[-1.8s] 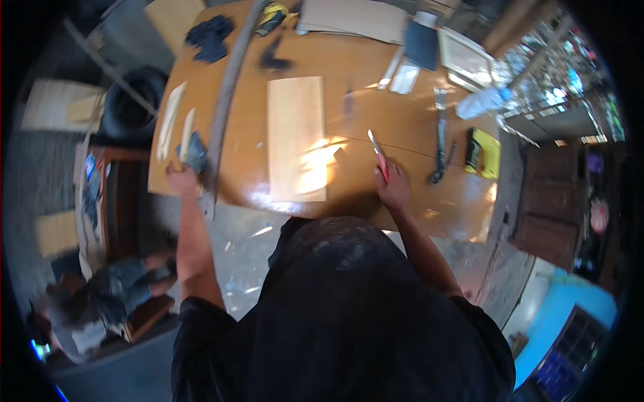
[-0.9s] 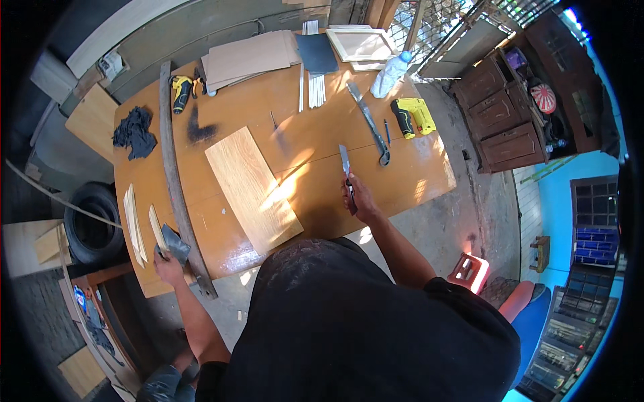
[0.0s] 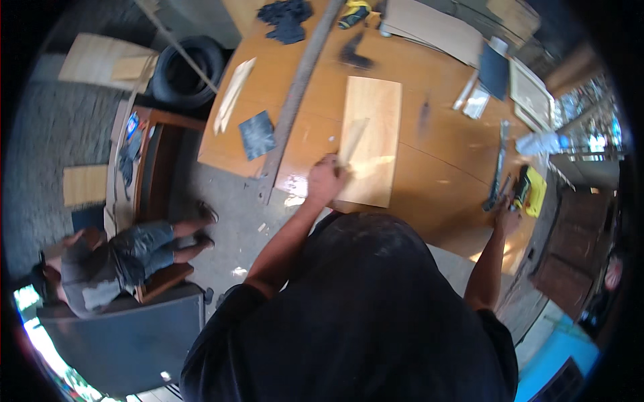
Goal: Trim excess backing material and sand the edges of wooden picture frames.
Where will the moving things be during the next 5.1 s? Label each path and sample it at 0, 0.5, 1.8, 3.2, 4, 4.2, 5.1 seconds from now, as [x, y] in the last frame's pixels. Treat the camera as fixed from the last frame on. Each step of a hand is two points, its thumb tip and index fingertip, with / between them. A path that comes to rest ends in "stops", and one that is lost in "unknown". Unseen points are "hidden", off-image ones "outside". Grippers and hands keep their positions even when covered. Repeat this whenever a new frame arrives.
red utility knife: [506, 193] [501, 209] stops
mitered wooden frame strip: [352, 144] [361, 154] [416, 164] [399, 161] [389, 132] [388, 149] [388, 172]
dark gray sandpaper square: [258, 135] [263, 129] [342, 141] [362, 154] [369, 155] [369, 154] [372, 150]
left hand: [346, 168]/[334, 159] [262, 136]/[235, 131] [334, 160]/[343, 140] [367, 167]/[369, 141] [376, 170]/[377, 141] unknown
right hand: [506, 196]/[516, 204] [371, 171]/[371, 155] [402, 176]/[401, 173] [393, 171]/[398, 155] [386, 149]/[390, 126] [386, 168]/[392, 144] [385, 188]/[390, 163]

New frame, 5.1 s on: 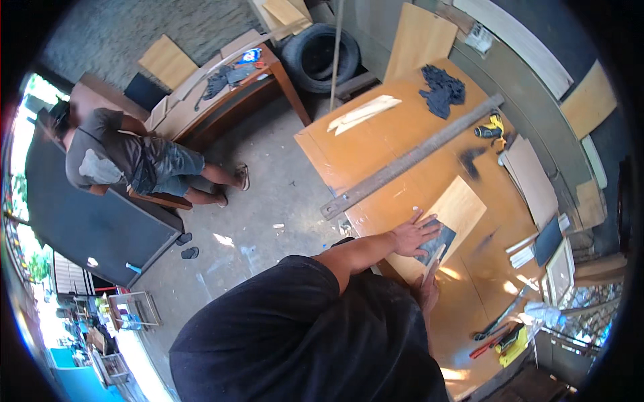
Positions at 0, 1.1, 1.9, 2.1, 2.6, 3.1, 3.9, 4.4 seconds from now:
mitered wooden frame strip: [433, 266] [447, 252] [447, 258] [424, 271] [432, 265] [445, 243] [426, 270] [424, 272]
right hand: [421, 276]/[439, 261] [439, 256]/[457, 242] [442, 252]/[451, 247] [410, 282]/[430, 266] [418, 275]/[438, 260] [433, 253]/[451, 241] [415, 278]/[434, 262] [411, 278]/[432, 264]

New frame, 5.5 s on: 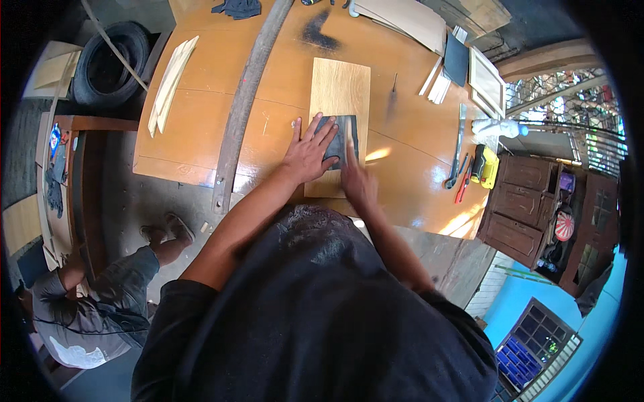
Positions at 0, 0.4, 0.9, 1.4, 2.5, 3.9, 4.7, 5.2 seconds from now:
mitered wooden frame strip: [349, 147] [351, 98] [350, 111] [351, 144] [350, 165] [352, 97] [351, 164] [348, 130]
right hand: [345, 167]/[352, 140] [344, 118]/[353, 95] [344, 126]/[352, 102] [345, 161]/[352, 135] [345, 179]/[353, 153] [344, 114]/[351, 90] [345, 178]/[352, 152] [344, 150]/[351, 124]

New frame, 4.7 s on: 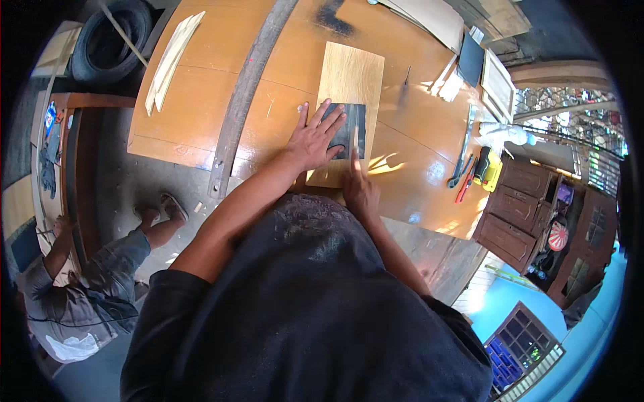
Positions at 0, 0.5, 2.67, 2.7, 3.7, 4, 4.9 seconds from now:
mitered wooden frame strip: [355, 154] [354, 118] [360, 97] [357, 107] [365, 95] [349, 155] [364, 90]
right hand: [348, 167]/[357, 141] [349, 139]/[358, 112] [354, 115]/[362, 90] [352, 124]/[359, 100] [358, 118]/[366, 93] [348, 168]/[351, 143] [355, 109]/[363, 85]

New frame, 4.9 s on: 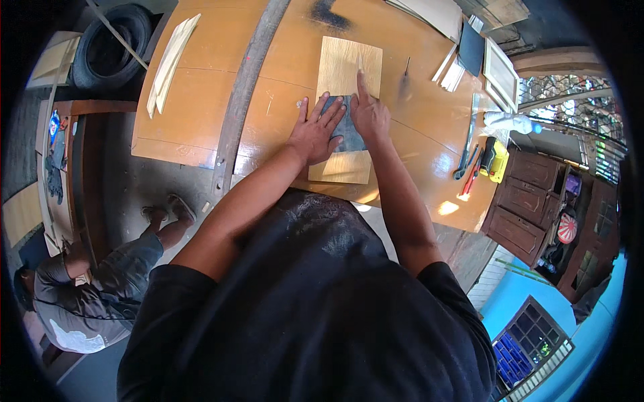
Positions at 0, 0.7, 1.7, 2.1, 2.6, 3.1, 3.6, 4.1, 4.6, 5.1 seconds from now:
mitered wooden frame strip: [361, 83] [353, 114] [360, 69] [337, 75] [281, 88] [287, 74] [287, 72] [260, 132] [255, 144] [263, 120]
left hand: [338, 138]/[341, 108] [337, 138]/[339, 108] [338, 134]/[340, 103] [324, 117]/[320, 84] [254, 116]/[251, 56] [261, 135]/[243, 71] [290, 179]/[280, 111] [179, 110]/[155, 59] [162, 94]/[194, 60] [255, 140]/[226, 68]
right hand: [353, 104]/[360, 79] [348, 133]/[356, 107] [353, 86]/[362, 61] [343, 70]/[339, 53] [291, 72]/[258, 56] [290, 63]/[282, 40] [294, 58]/[289, 32] [274, 134]/[239, 96] [267, 153]/[238, 105] [269, 114]/[256, 74]

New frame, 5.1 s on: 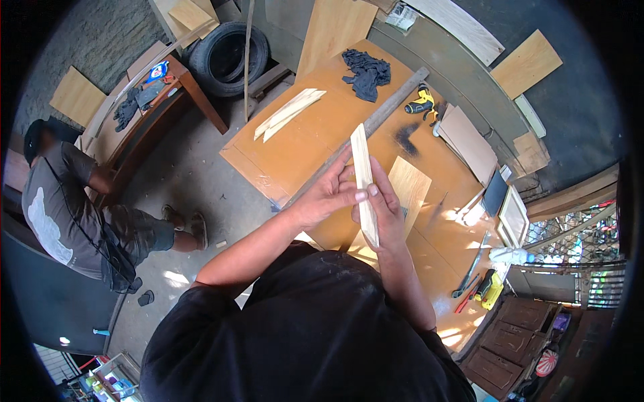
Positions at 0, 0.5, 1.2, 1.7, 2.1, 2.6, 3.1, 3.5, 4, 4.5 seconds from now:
mitered wooden frame strip: [364, 186] [362, 200] [378, 199] [410, 231] [389, 247] [388, 247] [395, 226] [407, 195] [401, 208] [389, 235]
dark gray sandpaper square: [402, 214] [402, 214] [402, 214] [388, 223] [385, 226] hidden hidden hidden [384, 225] [384, 226]
left hand: [363, 192]/[356, 144] [335, 138]/[352, 135] [369, 178]/[381, 171] [377, 227]/[384, 198] [377, 238]/[387, 216] unknown
right hand: [371, 184]/[369, 158] [366, 203]/[368, 171] [385, 201]/[384, 175] [400, 241]/[415, 225] [379, 260]/[390, 242] [378, 257]/[391, 238] [386, 240]/[397, 221] [398, 210]/[410, 193] [395, 222]/[404, 203] [383, 249]/[392, 230]

